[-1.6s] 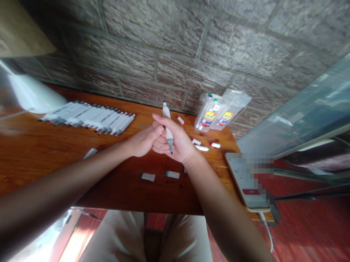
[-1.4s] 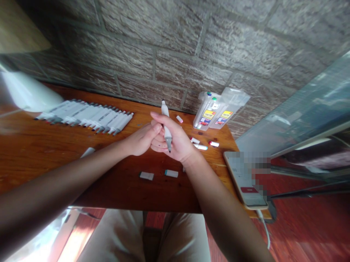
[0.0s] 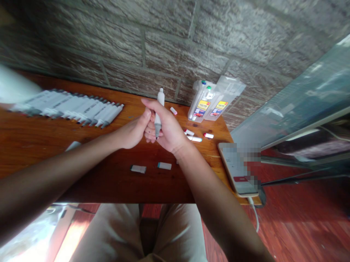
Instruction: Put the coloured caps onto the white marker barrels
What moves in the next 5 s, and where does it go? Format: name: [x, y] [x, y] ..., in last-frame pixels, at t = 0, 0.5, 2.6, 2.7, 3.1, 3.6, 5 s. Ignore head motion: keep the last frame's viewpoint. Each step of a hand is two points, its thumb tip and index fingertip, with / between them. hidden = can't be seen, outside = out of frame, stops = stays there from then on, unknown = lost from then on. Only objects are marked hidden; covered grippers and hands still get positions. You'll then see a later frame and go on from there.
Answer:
white marker barrel: [159, 114] [159, 114] [163, 110] stops
left hand: [147, 110]/[158, 136] [148, 110]/[156, 137] [149, 108]/[155, 138] [149, 108]/[153, 137] [150, 108]/[158, 138] [148, 111]/[154, 142] [154, 113]/[155, 143]
right hand: [140, 98]/[143, 115] [139, 97]/[148, 118] [146, 94]/[150, 123] [145, 94]/[149, 123] [141, 99]/[148, 123] [144, 99]/[149, 123] [143, 98]/[151, 123]

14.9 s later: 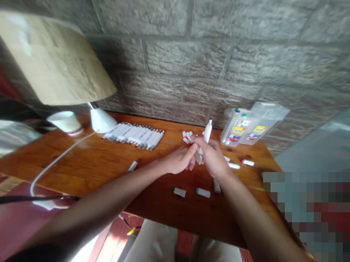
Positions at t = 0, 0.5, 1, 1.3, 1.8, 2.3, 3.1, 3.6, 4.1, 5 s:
white marker barrel: [205, 141] [208, 143] [226, 137] [237, 134] [233, 136] [235, 139] [238, 138] [221, 142] [222, 141] [220, 139]
white cap with dark grey end: [179, 192] [179, 192] [179, 192] [179, 192] [179, 192] [179, 192] [179, 192] [179, 192] [187, 180] [188, 146]
white cap with green end: [132, 167] [132, 167] [132, 167] [132, 167] [132, 167] [151, 164] [180, 158] [200, 164] stops
left hand: [196, 145]/[192, 170] [199, 146]/[193, 165] [203, 147]/[191, 163] [197, 146]/[193, 146] [202, 161]/[193, 163] [180, 195]/[178, 186] [180, 163]/[175, 165] [197, 179]/[181, 169] [189, 187]/[184, 181] [192, 150]/[190, 147]
right hand: [189, 135]/[196, 154] [193, 135]/[194, 153] [219, 121]/[220, 144] [235, 117]/[235, 139] [234, 115]/[231, 138] [234, 119]/[233, 142] [235, 121]/[236, 143] [214, 124]/[218, 146] [218, 124]/[222, 146] [202, 130]/[201, 141]

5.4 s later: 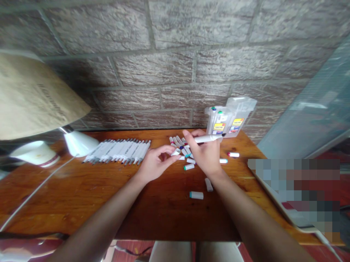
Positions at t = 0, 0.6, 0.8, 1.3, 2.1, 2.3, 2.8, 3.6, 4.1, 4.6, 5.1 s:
white marker barrel: [203, 139] [197, 143] [203, 142] [207, 140] [203, 142] [207, 141] [200, 144] [216, 133] [211, 136] [223, 144] [208, 133]
white cap with dark grey end: [176, 152] [174, 150] [174, 152] [174, 150] [174, 151] [174, 150] [173, 151] [175, 155] [180, 164] [181, 161] [181, 158]
left hand: [179, 156]/[177, 153] [178, 154]/[176, 153] [178, 154]/[177, 152] [178, 154]/[176, 151] [177, 155]/[175, 151] [177, 155]/[175, 151] [177, 154]/[175, 150] [177, 159]/[175, 155] [181, 167]/[181, 163] [177, 162]/[176, 159] [165, 156]/[170, 149]
right hand: [185, 132]/[187, 142] [177, 139]/[180, 149] [182, 134]/[183, 144] [187, 131]/[187, 142] [182, 135]/[182, 146] [186, 132]/[186, 142] [181, 136]/[181, 147] [202, 125]/[199, 137] [200, 127]/[196, 139] [208, 139]/[208, 153] [190, 130]/[195, 143]

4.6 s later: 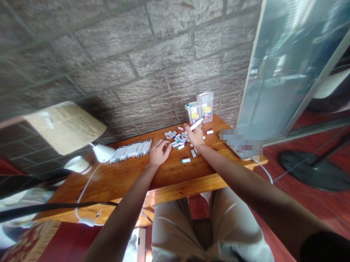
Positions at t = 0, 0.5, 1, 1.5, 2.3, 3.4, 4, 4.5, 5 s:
white marker barrel: [194, 125] [182, 121] [187, 116] [185, 120] [159, 132] [156, 135] [158, 136] stops
white cap with purple end: [181, 144] [181, 144] [181, 144] [181, 144] [181, 144] [173, 152] stops
white cap with dark purple end: hidden hidden hidden hidden hidden hidden hidden [183, 138] [176, 143]
left hand: [170, 145]/[170, 144] [161, 142]/[164, 139] [171, 132]/[173, 132] [167, 132]/[170, 132] [159, 128]/[160, 130] [156, 129]/[158, 132] [158, 131]/[161, 133] stops
right hand: [184, 124]/[187, 133] [171, 122]/[177, 129] [182, 106]/[188, 115] [177, 116]/[183, 124] [177, 138]/[178, 140] [171, 152]/[171, 154] [175, 151]/[171, 150] [184, 139]/[186, 140] [176, 144]/[175, 146]

